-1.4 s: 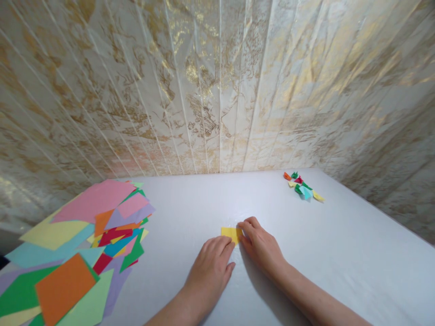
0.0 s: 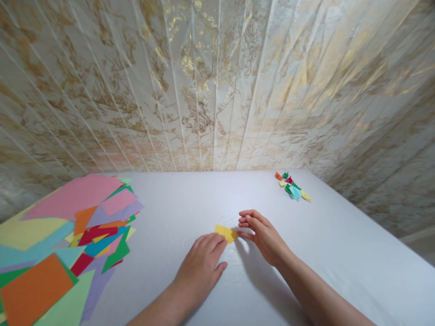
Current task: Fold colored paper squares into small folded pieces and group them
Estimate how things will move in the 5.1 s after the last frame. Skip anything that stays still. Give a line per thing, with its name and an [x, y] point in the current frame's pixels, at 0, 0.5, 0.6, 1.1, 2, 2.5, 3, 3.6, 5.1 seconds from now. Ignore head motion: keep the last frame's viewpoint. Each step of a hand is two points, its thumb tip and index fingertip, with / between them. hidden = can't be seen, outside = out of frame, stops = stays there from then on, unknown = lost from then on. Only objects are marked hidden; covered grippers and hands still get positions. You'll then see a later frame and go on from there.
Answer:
right hand: [245, 216]/[242, 216] [240, 220]/[238, 220] [237, 223]/[236, 223] [240, 221]/[238, 221] [242, 219]/[240, 221] [241, 220]/[239, 222] [236, 229]/[232, 226] [236, 233]/[230, 227] [233, 236]/[228, 236]

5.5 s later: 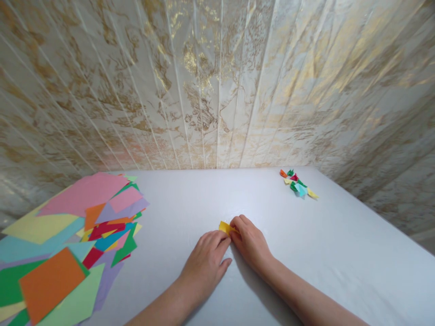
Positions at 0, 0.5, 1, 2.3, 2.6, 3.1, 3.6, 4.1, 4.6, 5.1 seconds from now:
left hand: [225, 258]/[233, 241] [225, 256]/[234, 244] [219, 245]/[227, 235] [218, 245]/[229, 240] [218, 245]/[230, 235] [216, 245]/[228, 237] [215, 248]/[221, 235] [219, 248]/[224, 233] [223, 250]/[227, 237] [222, 241]/[229, 239]
right hand: [236, 232]/[231, 233] [235, 235]/[229, 235] [237, 238]/[228, 238] [241, 243]/[229, 243] [241, 243]/[230, 243] [242, 244]/[232, 244] [251, 248]/[242, 248] [244, 227]/[235, 220] [244, 220]/[239, 222] [243, 220]/[236, 225]

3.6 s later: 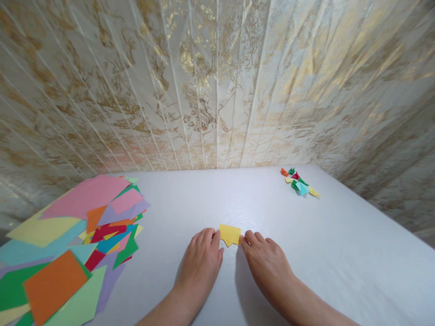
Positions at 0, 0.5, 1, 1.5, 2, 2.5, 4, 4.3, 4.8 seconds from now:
left hand: [216, 249]/[222, 236] [220, 248]/[225, 233] [225, 250]/[228, 237] [223, 242]/[230, 239] [224, 235]/[222, 239] [216, 238]/[220, 239] [215, 244]/[222, 246] [215, 251]/[224, 242] [217, 252]/[226, 237]
right hand: [253, 248]/[243, 248] [245, 227]/[236, 220] [245, 220]/[239, 222] [244, 220]/[237, 225] [232, 238]/[236, 241] [234, 236]/[228, 236] [241, 238]/[230, 241] [240, 237]/[229, 238] [238, 233]/[231, 236]

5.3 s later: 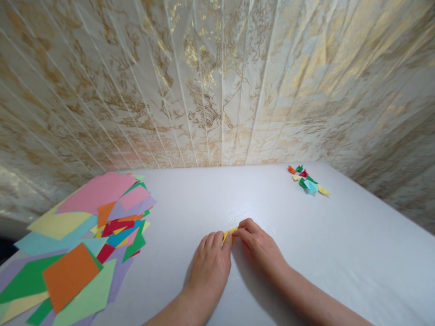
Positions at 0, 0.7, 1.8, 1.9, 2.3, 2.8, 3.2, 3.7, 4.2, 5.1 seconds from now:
small yellow folded paper: [230, 234] [232, 235] [229, 236] [228, 236] [230, 238] [234, 236] [235, 241] [231, 235] [229, 231] [229, 232]
left hand: [221, 250]/[231, 235] [222, 251]/[230, 236] [219, 249]/[221, 236] [221, 246]/[224, 234] [221, 241]/[225, 242] [227, 234]/[229, 231] [234, 232]/[231, 239] [231, 232]/[226, 234] stops
right hand: [246, 238]/[233, 237] [246, 243]/[235, 229] [248, 243]/[238, 229] [247, 241]/[238, 231] [245, 237]/[232, 229] [244, 232]/[239, 236] [241, 238]/[235, 241] [240, 236]/[228, 237] [235, 241]/[232, 240] [237, 240]/[232, 238]

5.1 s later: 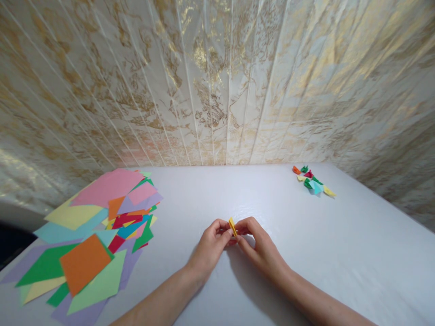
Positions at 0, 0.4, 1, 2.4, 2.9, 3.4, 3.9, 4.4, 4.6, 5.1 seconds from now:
left hand: [236, 229]/[233, 231] [232, 233]/[229, 228] [228, 239]/[235, 236] [229, 238]/[239, 237] [229, 235]/[235, 233] [229, 240]/[238, 239] [230, 228]/[225, 229] [232, 230]/[232, 233] [239, 233]/[237, 240] [243, 236]/[239, 244]
right hand: [241, 236]/[236, 234] [239, 243]/[232, 239] [233, 241]/[235, 236] [237, 241]/[236, 234] [234, 234]/[237, 230] [236, 232]/[237, 223] [236, 233]/[235, 226] [239, 235]/[234, 224] [236, 236]/[232, 230] [234, 237]/[237, 234]

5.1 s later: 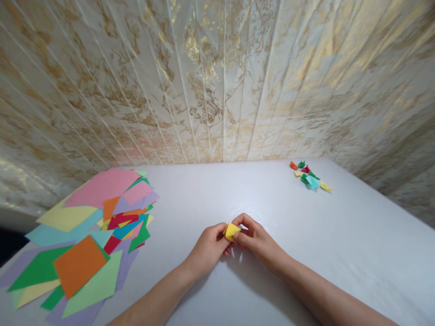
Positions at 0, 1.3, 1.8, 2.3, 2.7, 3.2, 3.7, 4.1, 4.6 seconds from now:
small yellow folded paper: [232, 231] [237, 227] [232, 226] [232, 225] [230, 221] [232, 225] [231, 224] [231, 225] [232, 229]
left hand: [240, 234]/[236, 243] [230, 232]/[233, 235] [228, 224]/[225, 229] [233, 227]/[228, 232] [232, 223]/[227, 229] [232, 229]/[230, 230] [227, 227]/[223, 227] [228, 226]/[224, 228] [229, 234]/[230, 238]
right hand: [231, 236]/[234, 232] [236, 231]/[236, 234] [235, 232]/[234, 234] [233, 226]/[236, 235] [234, 220]/[236, 225] [239, 221]/[236, 222] [235, 226]/[239, 228] [234, 228]/[239, 231] [235, 228]/[235, 231]

